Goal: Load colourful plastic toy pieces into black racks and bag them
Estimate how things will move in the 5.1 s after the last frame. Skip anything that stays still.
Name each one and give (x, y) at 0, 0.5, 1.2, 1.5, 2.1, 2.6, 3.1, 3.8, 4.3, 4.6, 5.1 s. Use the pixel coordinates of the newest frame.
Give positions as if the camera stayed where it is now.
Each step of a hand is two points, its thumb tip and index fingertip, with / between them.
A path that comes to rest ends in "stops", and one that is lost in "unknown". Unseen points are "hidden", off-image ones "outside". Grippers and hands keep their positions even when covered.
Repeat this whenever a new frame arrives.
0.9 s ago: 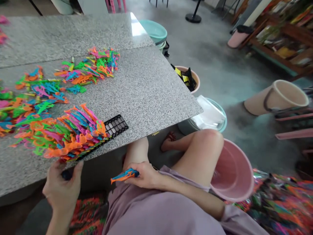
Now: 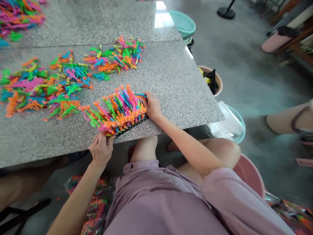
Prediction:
blue and orange plastic toy: (142, 97) (168, 114) (165, 168) (165, 171) (169, 169) (169, 174) (166, 168) (166, 169) (168, 170) (167, 171) (161, 175)
small yellow and red tube: hidden (129, 165) (167, 176) (169, 181) (183, 167) (175, 174) (176, 170) (178, 171) (178, 172) (176, 174) (170, 176)
left hand: (114, 134)/(110, 135) (131, 163)/(131, 161) (168, 181)/(164, 185) (167, 184)/(165, 188) (171, 174)/(166, 163) (175, 173)/(168, 171) (175, 170)/(170, 167) (174, 169)/(169, 167) (176, 171)/(172, 171) (175, 172)/(172, 172) (172, 175)/(167, 173)
right hand: (142, 99)/(141, 97) (164, 118)/(165, 115) (173, 184)/(164, 173) (170, 184)/(168, 181) (186, 169)/(180, 165) (177, 176)/(170, 176) (179, 171)/(173, 170) (181, 172)/(174, 170) (183, 172)/(173, 171) (179, 174)/(171, 172) (171, 182)/(164, 171)

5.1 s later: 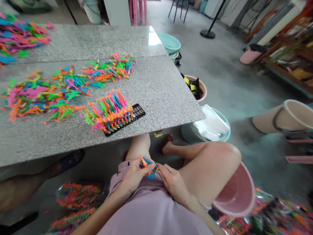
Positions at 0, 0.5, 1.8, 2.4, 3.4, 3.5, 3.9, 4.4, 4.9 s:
blue and orange plastic toy: (148, 166) (142, 148) (80, 141) (95, 139) (98, 138) (96, 140) (98, 133) (98, 131) (98, 130)
small yellow and red tube: (157, 167) (150, 150) (91, 143) hidden hidden hidden hidden hidden hidden
left hand: (157, 163)/(154, 164) (136, 154)/(142, 148) (98, 139)/(97, 140) (107, 137)/(106, 138) (107, 137)/(108, 137) (105, 137)/(106, 137) (106, 134)/(106, 136) (108, 132)/(108, 134) (109, 132)/(108, 132)
right hand: (158, 171)/(152, 164) (149, 151)/(145, 148) (149, 108)/(152, 111) (150, 109)/(151, 112) (149, 109)/(150, 112) (149, 109)/(150, 112) (148, 109)/(150, 112) (148, 109)/(150, 113) (140, 105)/(140, 104)

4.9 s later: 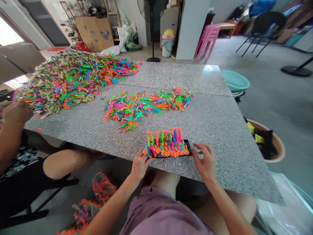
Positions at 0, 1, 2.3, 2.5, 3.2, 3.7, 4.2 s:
black rack of colourful toys: (168, 146) (167, 146) (166, 146) (166, 145) (157, 140) (155, 138) (154, 136)
blue and orange plastic toy: (148, 151) (146, 149) (149, 143) (148, 143) hidden hidden hidden
green and orange plastic toy: hidden hidden hidden hidden hidden (178, 106) (181, 127)
left hand: (155, 157)/(153, 156) (154, 156)/(152, 156) (159, 158)/(145, 143) (154, 158)/(143, 145) (145, 149)/(137, 138) (142, 147)/(135, 138) (141, 144)/(137, 140)
right hand: (193, 148)/(192, 145) (183, 150)/(181, 145) (180, 149)/(174, 144) (180, 149)/(175, 143) (177, 145)/(173, 137) (176, 114)/(175, 109) (191, 124)/(184, 121)

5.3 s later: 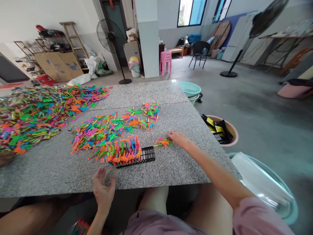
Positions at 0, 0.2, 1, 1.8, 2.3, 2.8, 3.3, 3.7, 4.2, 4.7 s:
green and orange plastic toy: (163, 143) (164, 136) (141, 144) (141, 145) (140, 143) (140, 145) (140, 147) hidden hidden hidden
pink plastic toy: (164, 139) (165, 141) (165, 141) (165, 141) (165, 141) (165, 141) (168, 143) (172, 146) (151, 149) (141, 150)
left hand: (115, 174)/(103, 168) (115, 179)/(98, 174) (138, 159)/(143, 148) (137, 160)/(142, 147) (137, 160)/(142, 148) (136, 161)/(141, 147) (140, 158)/(143, 147) (140, 158)/(140, 145) (138, 161)/(139, 144) (135, 160)/(138, 143)
right hand: (174, 138)/(171, 139) (170, 136)/(168, 137) (141, 148)/(139, 144) (140, 148)/(138, 144) (138, 145)/(139, 144) unknown

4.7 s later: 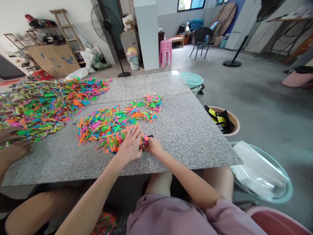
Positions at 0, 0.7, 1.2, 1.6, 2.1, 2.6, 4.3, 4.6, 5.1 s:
blue and orange plastic toy: hidden hidden (152, 112) (156, 128) (153, 131) (143, 133) stops
green and pink plastic toy: hidden hidden hidden hidden hidden hidden (147, 116) (147, 119) (158, 123)
left hand: (140, 149)/(143, 133) (140, 149)/(144, 133) (144, 144)/(144, 138) (142, 145)/(144, 139) (143, 145)/(143, 138) (142, 145)/(143, 138) stops
right hand: (145, 148)/(145, 145) (143, 147)/(144, 143) (156, 122)/(151, 117) (160, 126)/(158, 126) (148, 138)/(146, 136) (141, 138)/(139, 136) (150, 125)/(144, 121) (151, 126)/(149, 126) (154, 134)/(153, 134)

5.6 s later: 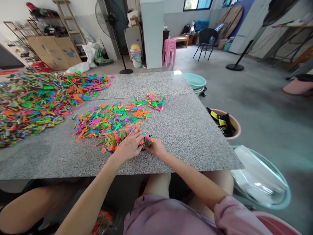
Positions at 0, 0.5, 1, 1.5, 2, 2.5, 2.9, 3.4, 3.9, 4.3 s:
green and orange plastic toy: hidden hidden (146, 112) (154, 127) (149, 132) (145, 130) (142, 127) (142, 127) (142, 127) hidden
orange plastic toy: hidden hidden (138, 114) (138, 114) (138, 114) (138, 114) (138, 114) (151, 126) (157, 120) (148, 137)
right hand: (146, 147)/(147, 146) (145, 146)/(145, 143) (148, 123)/(144, 122) (150, 123)/(152, 125) (144, 138)/(143, 135) (141, 137)/(140, 136) (145, 121)/(140, 114) (154, 127)/(154, 127) (158, 130)/(155, 128) (146, 145)/(146, 143)

